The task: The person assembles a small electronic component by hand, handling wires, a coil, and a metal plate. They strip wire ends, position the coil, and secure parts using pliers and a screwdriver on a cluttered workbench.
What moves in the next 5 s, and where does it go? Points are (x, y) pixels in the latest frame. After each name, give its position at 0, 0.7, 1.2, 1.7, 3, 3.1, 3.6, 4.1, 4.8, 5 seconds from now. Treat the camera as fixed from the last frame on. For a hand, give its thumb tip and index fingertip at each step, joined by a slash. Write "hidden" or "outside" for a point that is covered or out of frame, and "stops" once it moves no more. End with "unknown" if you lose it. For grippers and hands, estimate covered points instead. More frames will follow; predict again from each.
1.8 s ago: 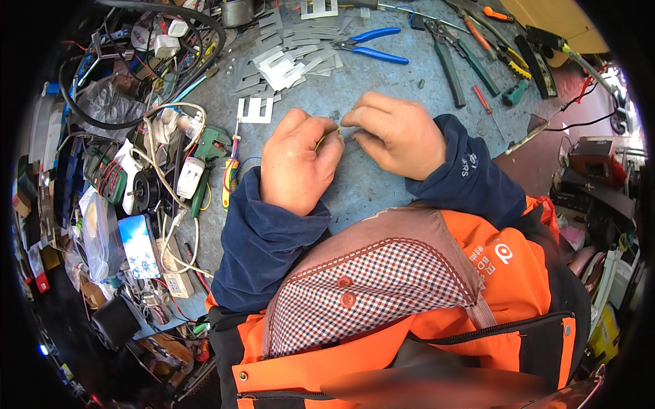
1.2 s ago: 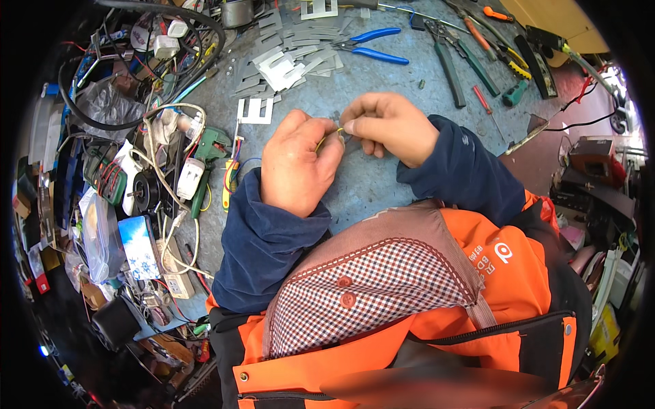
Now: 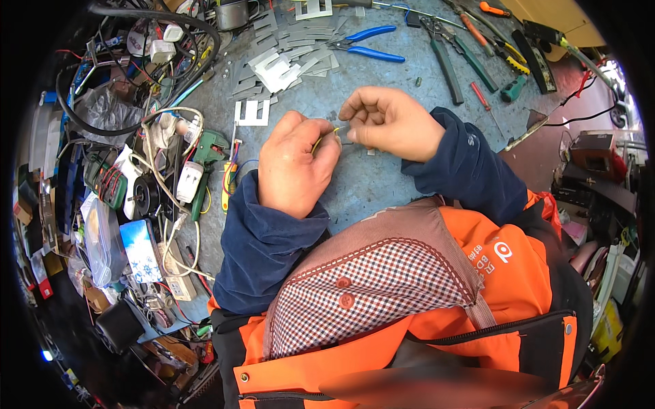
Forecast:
left hand: (329, 139)/(329, 131) (330, 139)/(329, 130) (330, 137)/(328, 129) (330, 137)/(328, 129) (335, 133)/(332, 125) (328, 135)/(325, 127) (313, 139)/(312, 131) (320, 143)/(317, 127) (212, 171)/(207, 168) (190, 174)/(184, 170)
right hand: (348, 134)/(343, 126) (345, 120)/(343, 130) (353, 129)/(347, 118) (347, 122)/(342, 123) (346, 135)/(345, 126) (342, 135)/(340, 127) (327, 135)/(321, 127) (407, 109)/(404, 103) (454, 140)/(456, 138) (484, 144)/(486, 139)

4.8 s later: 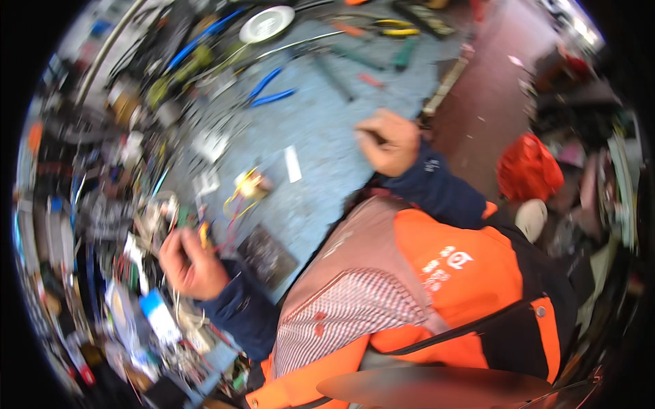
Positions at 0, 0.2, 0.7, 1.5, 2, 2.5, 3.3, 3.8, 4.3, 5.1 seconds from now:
black power cord with plug: hidden hidden hidden (462, 186) (471, 185) (474, 191) (453, 193) (415, 169) (436, 131) (442, 106)
left hand: (187, 231)/(182, 230) (173, 238)/(168, 236) (354, 257)/(353, 251) (436, 205)/(432, 194) (456, 220)/(440, 215) (457, 216)/(453, 172) (457, 205)/(445, 164) (422, 186)/(410, 172) (390, 186)/(379, 162) (381, 176)/(379, 171)
right hand: (364, 132)/(363, 129) (403, 120)/(401, 116) (435, 94)/(438, 87) (496, 183)/(470, 160) (537, 168)/(516, 142) (509, 143)/(500, 154) (437, 196)/(422, 186) (462, 140)/(456, 148) (441, 144)/(441, 137) (448, 112)/(448, 107)

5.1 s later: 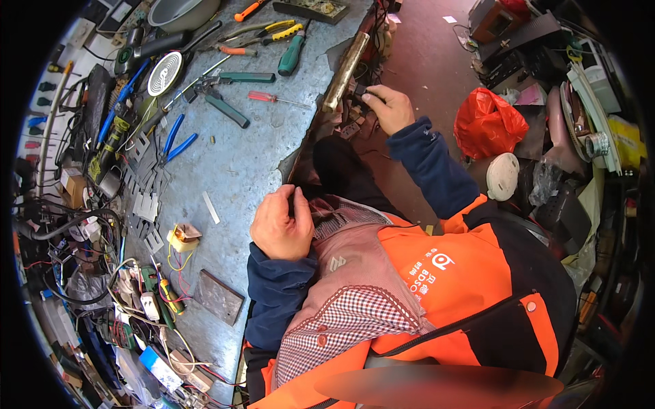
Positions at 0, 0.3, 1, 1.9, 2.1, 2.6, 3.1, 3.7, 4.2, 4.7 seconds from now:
small transformer coil with colored wires: (184, 237) (184, 237) (184, 237) (183, 232) (187, 231) (187, 231) (190, 226) (193, 217) (182, 238) (182, 238)
left hand: (298, 192)/(293, 188) (298, 192)/(294, 189) (302, 192)/(297, 187) (195, 237)/(176, 223) (198, 235)/(181, 220) (197, 235)/(180, 220) (200, 232)/(182, 219) (205, 223)/(191, 211) (152, 249)/(131, 249) (144, 290)/(136, 291)
right hand: (366, 95)/(367, 89) (366, 93)/(368, 88) (329, 103)/(327, 96) (194, 205)/(182, 204) (194, 204)/(181, 206) (192, 208)/(183, 203) (192, 200)/(187, 200) (204, 167)/(194, 164) (196, 141)/(195, 139) (190, 170)/(190, 167)

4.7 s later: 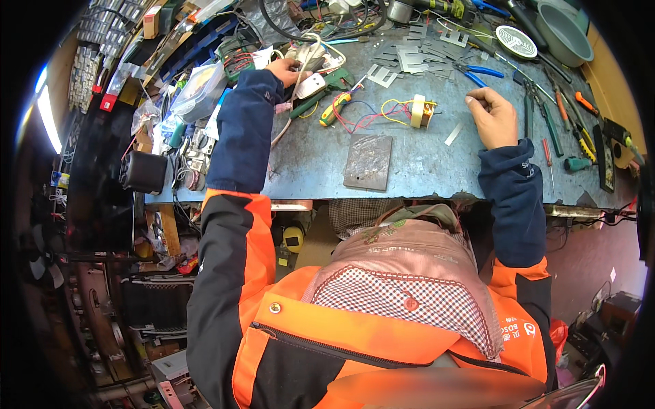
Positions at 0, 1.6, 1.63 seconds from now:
left hand: (306, 76)/(296, 67) (267, 30)/(289, 12) (273, 24)/(297, 6)

